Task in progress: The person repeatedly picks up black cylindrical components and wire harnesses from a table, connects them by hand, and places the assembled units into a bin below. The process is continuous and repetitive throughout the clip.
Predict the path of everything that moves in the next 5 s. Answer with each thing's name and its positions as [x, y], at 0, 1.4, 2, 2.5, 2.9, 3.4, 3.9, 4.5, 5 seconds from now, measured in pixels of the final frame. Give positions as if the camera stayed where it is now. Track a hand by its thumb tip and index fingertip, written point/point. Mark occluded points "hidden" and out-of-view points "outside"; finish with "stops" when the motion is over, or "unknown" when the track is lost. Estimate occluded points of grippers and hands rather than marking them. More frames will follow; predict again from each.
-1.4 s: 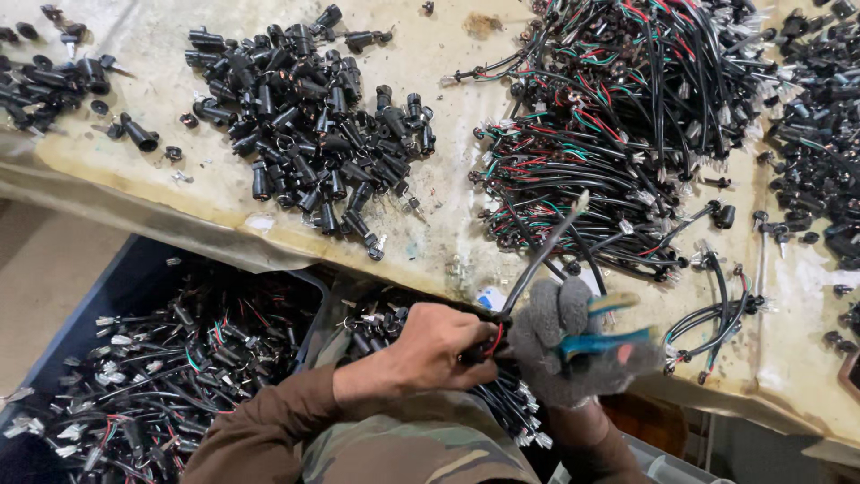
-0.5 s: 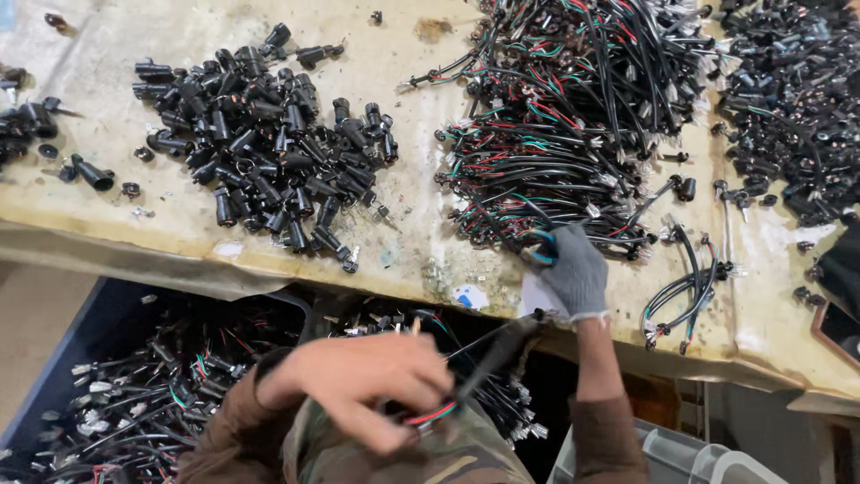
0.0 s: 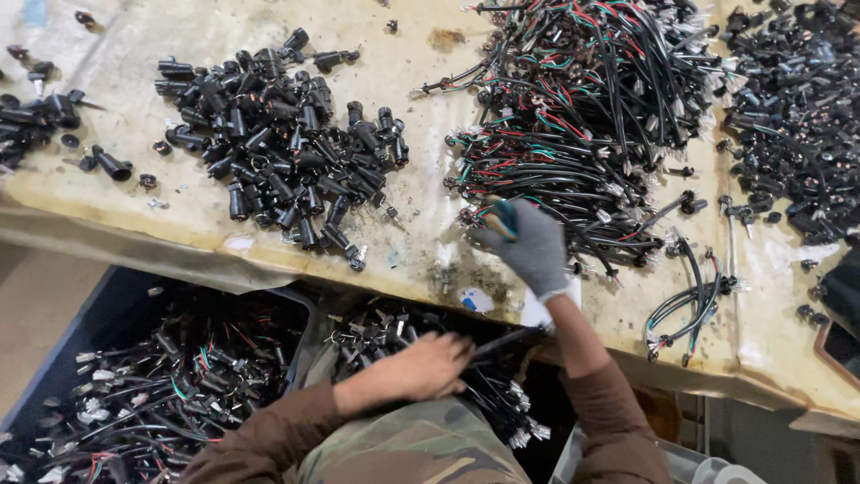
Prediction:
pliers with blue and yellow handles: [500, 222] [469, 281] [467, 290] [462, 287] [468, 285] [509, 313] [476, 339] [577, 366] [568, 206]
black cylindrical switch housing: hidden [411, 202] [406, 215] [412, 210] [431, 228] [441, 300] [440, 348] [469, 405] [415, 387]
black wire harness with white connector: hidden [542, 269] [543, 267] [541, 267] [537, 263] [510, 270] [458, 276] [493, 320] [468, 391]
bunch of black wire harnesses: [564, 221] [564, 221] [564, 221] [564, 221] [564, 221] [564, 221] [564, 221] [564, 221] [548, 231]
left hand: [458, 391]/[462, 359] [424, 214]/[405, 178] [637, 262]/[687, 212] [393, 226]/[396, 209] [434, 228]/[437, 213] [448, 285]/[455, 292] [453, 368]/[454, 349] [486, 425]/[485, 398] [415, 414]/[432, 400]
right hand: [473, 233]/[503, 218] [461, 297]/[471, 268] [468, 296]/[471, 277] [460, 293]/[467, 273] [464, 292]/[473, 275] [482, 308]/[497, 299] [445, 360]/[450, 339] [580, 380]/[542, 390] [539, 209]/[556, 210]

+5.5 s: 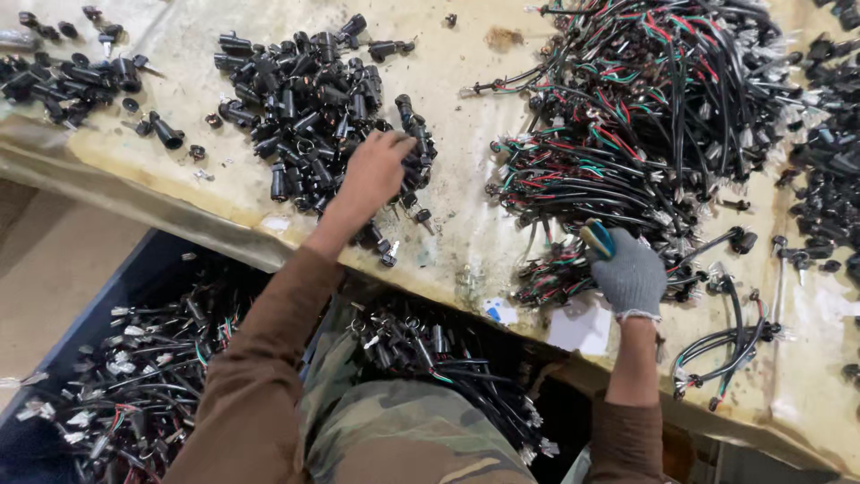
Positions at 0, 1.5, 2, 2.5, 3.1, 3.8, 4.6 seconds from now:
pliers with blue and yellow handles: [598, 241] [491, 289] [485, 279] [492, 276] [500, 340] [541, 341] [514, 306]
bunch of black wire harnesses: [580, 273] [602, 256] stops
black cylindrical switch housing: hidden hidden [372, 86] [455, 286] [461, 337] [470, 322] [463, 317]
black wire harness with white connector: hidden hidden hidden [519, 255] [479, 266] [518, 275] [498, 261]
left hand: [393, 164]/[413, 141] [438, 151]/[453, 149] [408, 77]/[382, 76] [446, 270]/[462, 284] [473, 365]/[476, 342] [481, 348]/[486, 319] [476, 338]/[463, 318]
right hand: [581, 249]/[594, 244] [485, 301]/[486, 273] [488, 293]/[486, 261] [504, 282]/[505, 267] [484, 350]/[486, 324] [490, 342]/[505, 329] [480, 308]/[485, 300]

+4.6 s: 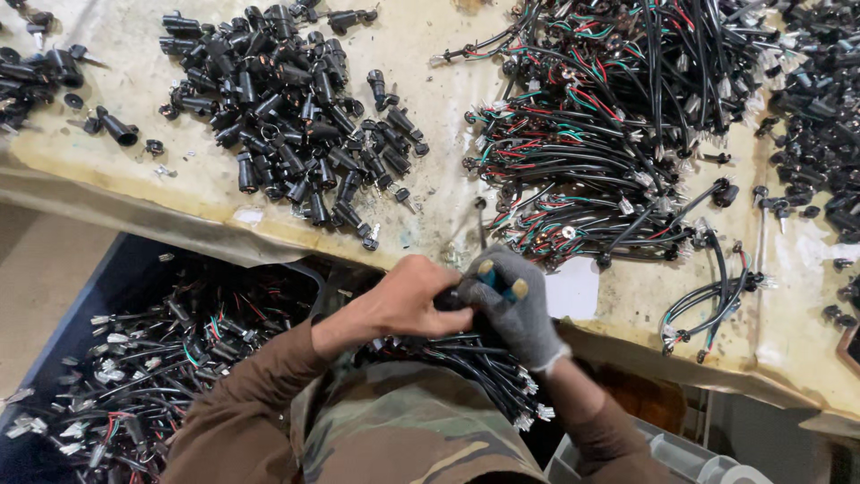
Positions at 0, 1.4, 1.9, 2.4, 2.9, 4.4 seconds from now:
pliers with blue and yellow handles: [500, 282] [513, 228] [659, 197] [467, 253] [504, 251] [549, 199]
black cylindrical switch housing: [450, 297] [422, 346] hidden hidden hidden hidden
black wire harness with white connector: [481, 238] [471, 351] [467, 369] hidden hidden hidden
black cylindrical switch housing: [349, 218] [349, 218] [355, 226] [443, 237] [438, 264] [419, 359]
black wire harness with white connector: hidden hidden hidden [481, 220] [473, 262] [471, 366]
left hand: [465, 318]/[450, 299] [407, 385]/[438, 344] [352, 230]/[363, 205] [443, 240]/[457, 229] [454, 283]/[460, 264] [419, 379]/[445, 361]
right hand: [466, 287]/[470, 279] [530, 239]/[518, 218] [607, 181]/[607, 177] [466, 266]/[463, 238] [481, 257]/[490, 246] [526, 204]/[541, 201]

